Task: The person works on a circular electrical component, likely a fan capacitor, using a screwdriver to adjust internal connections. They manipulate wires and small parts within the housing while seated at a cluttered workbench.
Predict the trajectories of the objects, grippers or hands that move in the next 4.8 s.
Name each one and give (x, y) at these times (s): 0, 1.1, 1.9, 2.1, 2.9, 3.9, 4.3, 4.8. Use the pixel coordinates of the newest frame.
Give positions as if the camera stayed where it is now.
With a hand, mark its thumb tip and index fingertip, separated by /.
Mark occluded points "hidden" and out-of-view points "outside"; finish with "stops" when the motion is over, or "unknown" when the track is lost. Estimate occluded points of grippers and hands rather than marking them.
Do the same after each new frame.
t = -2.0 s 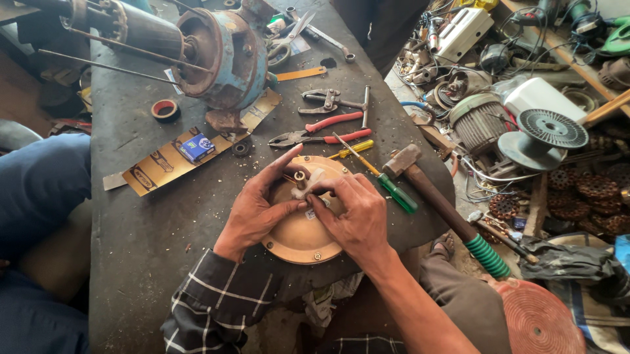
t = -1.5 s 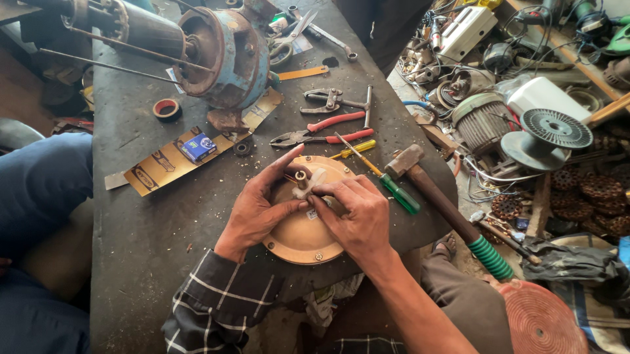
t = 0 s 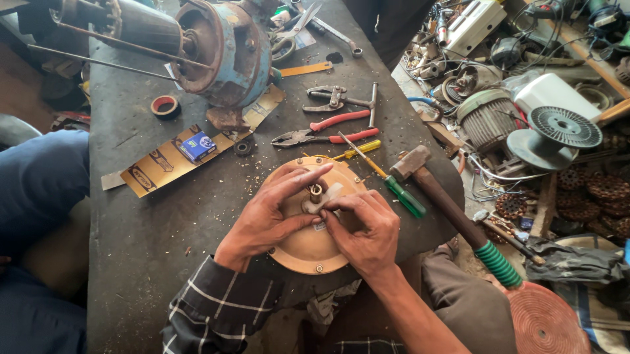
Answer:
small yellow screwdriver: (355, 151) (355, 151) (355, 151) (355, 151) (355, 151) (348, 155) (401, 114) (357, 223)
left hand: (323, 224)/(331, 163) (316, 210)/(321, 159) (318, 211)/(321, 156) (319, 213)/(324, 158) (317, 212)/(323, 158) (313, 211)/(322, 162) (313, 211)/(319, 162) (315, 218)/(322, 166)
right hand: (326, 211)/(330, 202) (318, 201)/(322, 191) (320, 197)/(323, 196) (320, 199)/(326, 196) (321, 203)/(327, 197) (363, 150)/(358, 139) (406, 129)/(399, 114) (363, 234)/(355, 211)

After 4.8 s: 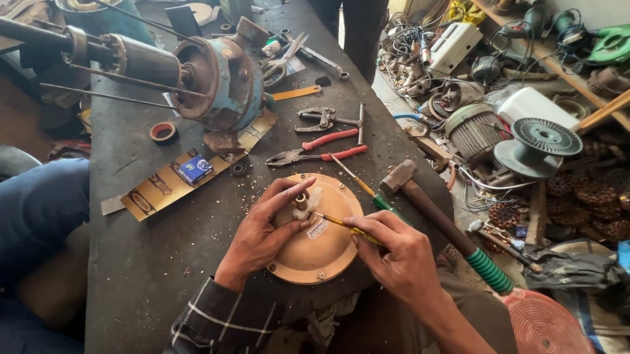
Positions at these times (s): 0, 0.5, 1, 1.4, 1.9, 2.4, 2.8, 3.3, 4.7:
small yellow screwdriver: (349, 229) (348, 230) (344, 230) (344, 228) (342, 230) (341, 227) (343, 226) (345, 229) (350, 170)
left hand: (311, 226)/(315, 177) (313, 228)/(316, 179) (311, 227)/(313, 176) (313, 228)/(316, 176) (313, 228)/(315, 176) (312, 227)/(316, 176) (312, 228)/(316, 176) (313, 226)/(317, 175) (316, 222)/(299, 188)
right hand: (356, 239)/(347, 218) (355, 239)/(346, 220) (340, 240)/(339, 221) (342, 238)/(342, 221) (338, 232)/(337, 221) (341, 238)/(337, 219) (343, 232)/(342, 221) (338, 236)/(338, 214) (357, 171)/(354, 153)

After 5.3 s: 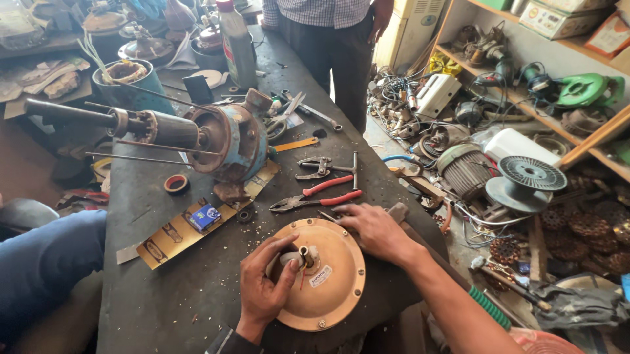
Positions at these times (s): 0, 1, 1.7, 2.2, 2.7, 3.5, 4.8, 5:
cylindrical capacitor with yellow wires: hidden (329, 185) (322, 292) (333, 277) (302, 275) (291, 263) stops
hammer with green grip: (443, 264) (417, 284) (411, 286) stops
left hand: (295, 260)/(295, 235) (282, 254)/(280, 228) (265, 278)/(261, 234) (269, 280)/(265, 236) (281, 278)/(268, 235) (296, 263)/(279, 233) (319, 298)/(325, 254) (321, 278)/(303, 235)
right hand: (344, 235)/(337, 223) (340, 195)/(331, 175) (327, 313)/(320, 292) (334, 298)/(333, 285) (313, 291)/(313, 270) (307, 279)/(310, 258) (334, 260)/(329, 252) (336, 263)/(332, 249)

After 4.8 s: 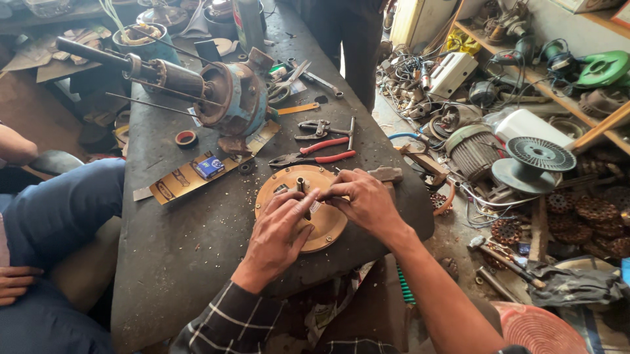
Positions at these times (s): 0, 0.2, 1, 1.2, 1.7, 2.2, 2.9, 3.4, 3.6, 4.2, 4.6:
cylindrical capacitor with yellow wires: (282, 193) (286, 193) (285, 194) (286, 194) (285, 194) (284, 194) (295, 197) stops
left hand: (311, 228)/(316, 186) (314, 210)/(298, 171) (305, 201)/(282, 162) (305, 200)/(281, 160) (303, 200)/(280, 159) (306, 201)/(280, 156) (315, 193)/(302, 151) (315, 195)/(301, 152) (317, 200)/(305, 156) (313, 198)/(295, 153) (314, 201)/(299, 155)
right hand: (328, 202)/(324, 195) (329, 203)/(326, 190) (324, 202)/(327, 185) (323, 198)/(328, 183) (322, 205)/(320, 195) (316, 194)/(318, 186) (323, 196)/(324, 175) (323, 192)/(322, 179) (324, 192)/(323, 181) (321, 198)/(322, 184) (326, 195)/(326, 202)

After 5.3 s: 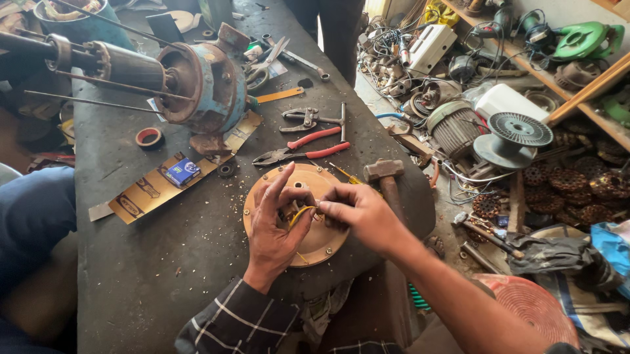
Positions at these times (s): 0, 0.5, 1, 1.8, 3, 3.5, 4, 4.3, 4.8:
left hand: (312, 212)/(290, 164) (310, 211)/(288, 163) (310, 214)/(288, 166) (312, 213)/(291, 165) (313, 215)/(294, 167) (314, 216)/(295, 167) (313, 216)/(291, 167) (309, 218)/(283, 170) (291, 235)/(261, 193)
right hand: (325, 205)/(322, 209) (322, 214)/(326, 202) (327, 214)/(330, 202) (322, 215)/(328, 206) (328, 210)/(326, 220) (321, 218)/(327, 211) (322, 217)/(324, 207) (318, 212)/(324, 206) (314, 216)/(315, 220)

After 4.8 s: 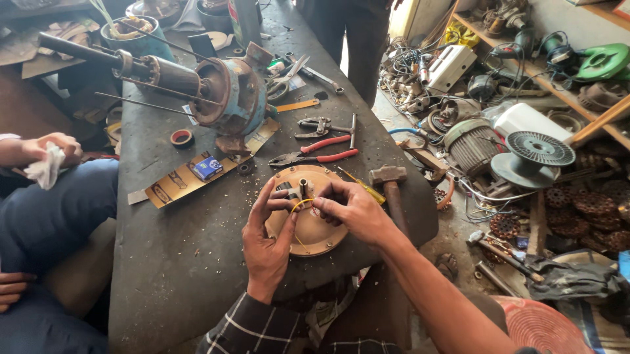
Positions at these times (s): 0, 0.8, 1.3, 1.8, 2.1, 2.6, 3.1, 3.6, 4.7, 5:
cylindrical capacitor with yellow wires: (286, 194) (286, 196) (286, 194) (286, 195) (287, 200) (290, 201) (291, 202) (296, 202) stops
left hand: (296, 216)/(271, 177) (301, 244)/(307, 212) (295, 222)/(281, 194) (295, 200)/(280, 165) (300, 201)/(283, 162) (306, 202)/(285, 161) (308, 202)/(285, 160) (315, 200)/(295, 158) (321, 203)/(289, 154) (319, 203)/(289, 154)
right hand: (318, 202)/(318, 207) (328, 184)/(324, 198) (327, 202)/(325, 197) (322, 193)/(324, 185) (320, 202)/(324, 193) (322, 194)/(326, 184) (322, 205)/(322, 195) (319, 197)/(318, 180) (327, 194)/(328, 179) (334, 187)/(330, 179)

